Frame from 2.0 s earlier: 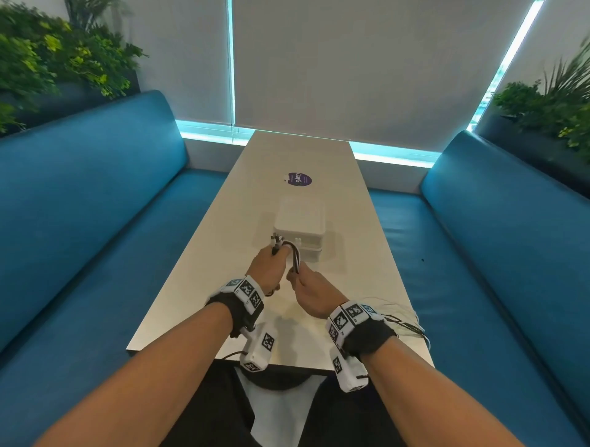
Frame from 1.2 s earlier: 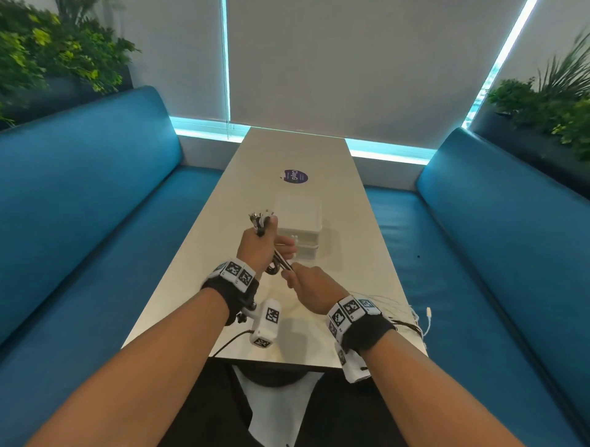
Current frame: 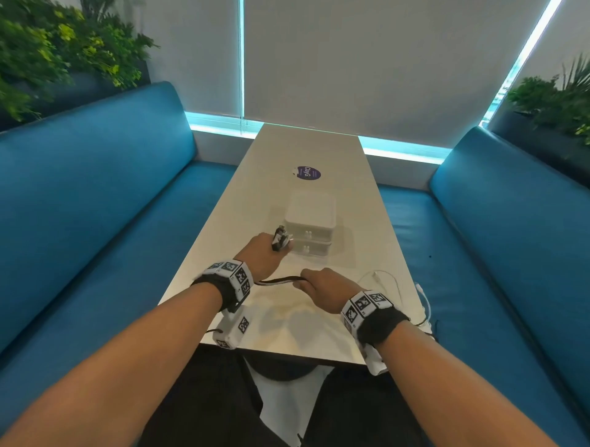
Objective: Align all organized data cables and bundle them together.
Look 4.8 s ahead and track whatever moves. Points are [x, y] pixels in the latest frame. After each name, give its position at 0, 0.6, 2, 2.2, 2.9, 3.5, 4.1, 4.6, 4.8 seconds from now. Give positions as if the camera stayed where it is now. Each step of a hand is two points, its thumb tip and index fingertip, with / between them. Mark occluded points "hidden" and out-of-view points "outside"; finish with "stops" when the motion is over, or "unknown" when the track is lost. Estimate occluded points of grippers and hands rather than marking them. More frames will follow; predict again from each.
bundle of black and white data cables: [279, 241] [297, 270] [297, 271] [297, 271] [286, 242] [289, 250] [268, 249] [264, 226] [268, 226]
left hand: [294, 240]/[278, 259] [297, 289]/[285, 287] [308, 277]/[287, 281] [301, 272]/[282, 277] [295, 245]/[281, 255] [312, 255]/[305, 266] [272, 215]/[279, 233] [277, 212]/[272, 235] [283, 217]/[275, 241]
right hand: [296, 281]/[306, 288] [300, 284]/[312, 285] [315, 284]/[323, 289] [312, 280]/[321, 283] [319, 271]/[325, 276] [290, 282]/[292, 287] [293, 273]/[301, 283] [293, 294]/[303, 297] [291, 289]/[303, 294]

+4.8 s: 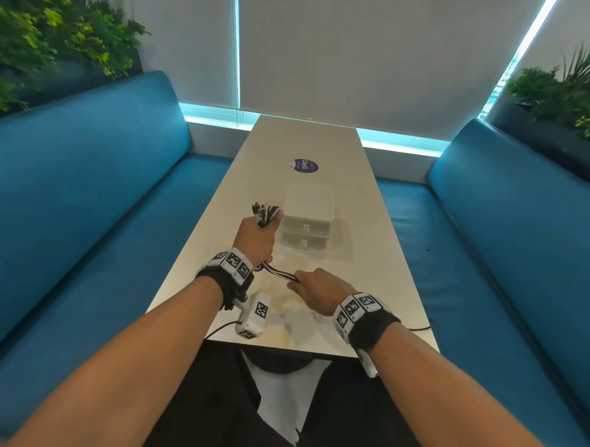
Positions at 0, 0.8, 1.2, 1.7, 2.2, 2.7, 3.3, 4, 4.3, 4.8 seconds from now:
bundle of black and white data cables: [265, 219] [301, 260] [299, 262] [299, 259] [273, 230] [284, 237] [270, 222] [298, 257] [300, 258] [289, 246]
left hand: [280, 210]/[272, 234] [307, 281]/[307, 262] [287, 274]/[300, 266] [303, 271]/[294, 268] [285, 230]/[272, 244] [316, 242]/[300, 244] [291, 218]/[284, 236] [308, 284]/[305, 271] [299, 277]/[297, 268] [286, 264]/[284, 259]
right hand: [289, 283]/[301, 288] [305, 272]/[307, 264] [301, 278]/[298, 265] [302, 273]/[308, 259] [318, 258]/[321, 268] [299, 269]/[293, 271] [291, 271]/[290, 280] [295, 283]/[297, 278] [298, 277]/[297, 274] [306, 258]/[315, 266]

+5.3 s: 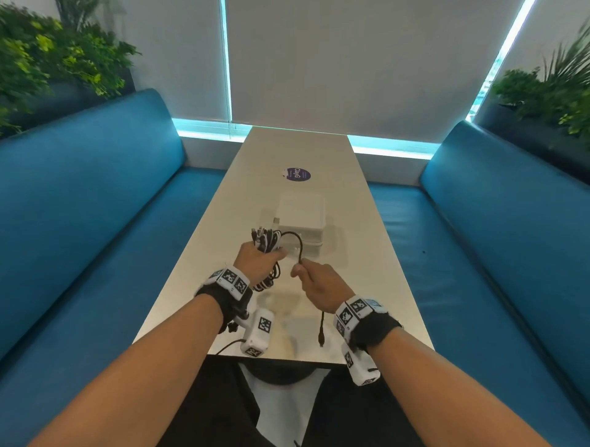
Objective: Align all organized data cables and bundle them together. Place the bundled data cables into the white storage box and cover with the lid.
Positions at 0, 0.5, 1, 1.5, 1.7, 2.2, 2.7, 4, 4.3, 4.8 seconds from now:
bundle of black and white data cables: [268, 247] [282, 261] [278, 246] [305, 286] [302, 295] [317, 314] [300, 283] hidden hidden [296, 245]
left hand: [287, 250]/[281, 254] [298, 271]/[295, 277] [296, 254]/[283, 266] [303, 304]/[303, 293] [287, 292]/[290, 291] [306, 302]/[309, 288] [287, 298]/[287, 290] [285, 266]/[289, 269] [287, 279]/[287, 279] [298, 268]/[295, 259]
right hand: [296, 265]/[293, 280] [294, 275]/[291, 296] [301, 296]/[301, 308] [313, 294]/[308, 290] [319, 275]/[314, 268] [306, 320]/[306, 311] [299, 302]/[303, 289] [305, 267]/[302, 268] [300, 274]/[300, 271] [309, 248]/[307, 241]

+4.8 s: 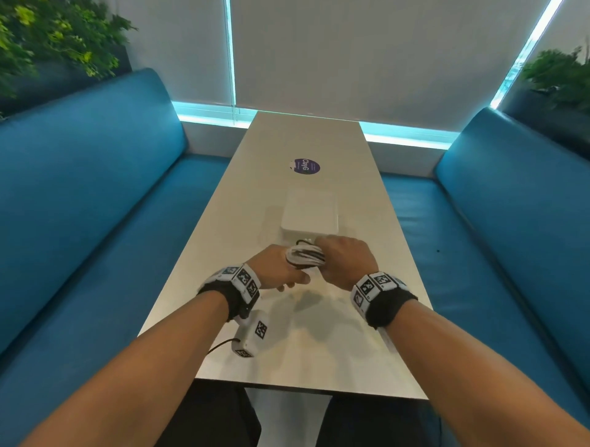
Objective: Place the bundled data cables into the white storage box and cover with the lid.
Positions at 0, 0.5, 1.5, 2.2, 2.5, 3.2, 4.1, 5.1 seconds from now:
bundle of black and white data cables: [306, 255] [305, 231] [305, 247] [309, 250] [310, 297] [305, 292] [307, 280] [303, 288]
white storage box: [311, 216] [311, 216] [311, 216] [311, 216] [311, 216] [311, 216] [306, 243] [320, 243]
clear plastic drawer: [311, 263] [311, 263] [311, 263] [311, 263] [311, 263] [311, 263] [311, 297] [307, 302]
left hand: [307, 282]/[304, 271] [292, 279]/[290, 283] [286, 274]/[280, 285] [282, 287]/[293, 242] [267, 280]/[297, 244] [299, 286]/[296, 236] [304, 285]/[297, 233] [299, 286]/[304, 238]
right hand: [320, 259]/[319, 249] [315, 243]/[313, 240] [313, 257]/[315, 252] [317, 264]/[317, 258] [320, 315]/[329, 301] [304, 301]/[316, 296] [301, 296]/[310, 287] [307, 288]/[316, 281]

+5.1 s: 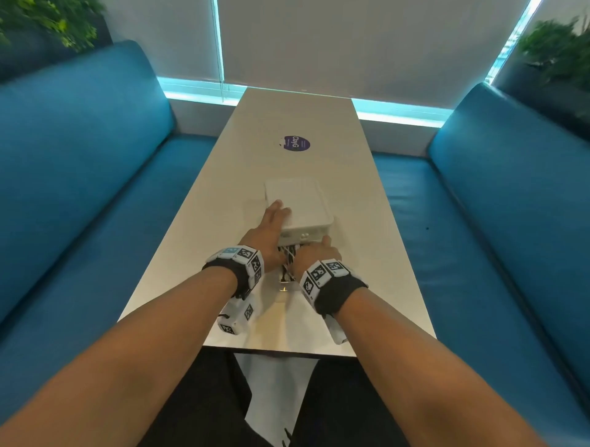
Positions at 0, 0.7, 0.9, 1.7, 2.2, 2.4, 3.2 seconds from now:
bundle of black and white data cables: [289, 260] [297, 264] [298, 263] [301, 260] [301, 258] [298, 257] [292, 256]
clear plastic drawer: [291, 272] [301, 275] [303, 274] [300, 269] [300, 267] [298, 264] [289, 262]
left hand: [285, 257]/[290, 210] [291, 243]/[289, 209] [290, 235]/[289, 203] stops
right hand: [293, 260]/[302, 253] [305, 250]/[313, 258] [310, 254]/[321, 255] [308, 248]/[321, 260] [312, 256]/[331, 266] [312, 251]/[322, 264] [301, 253]/[332, 248]

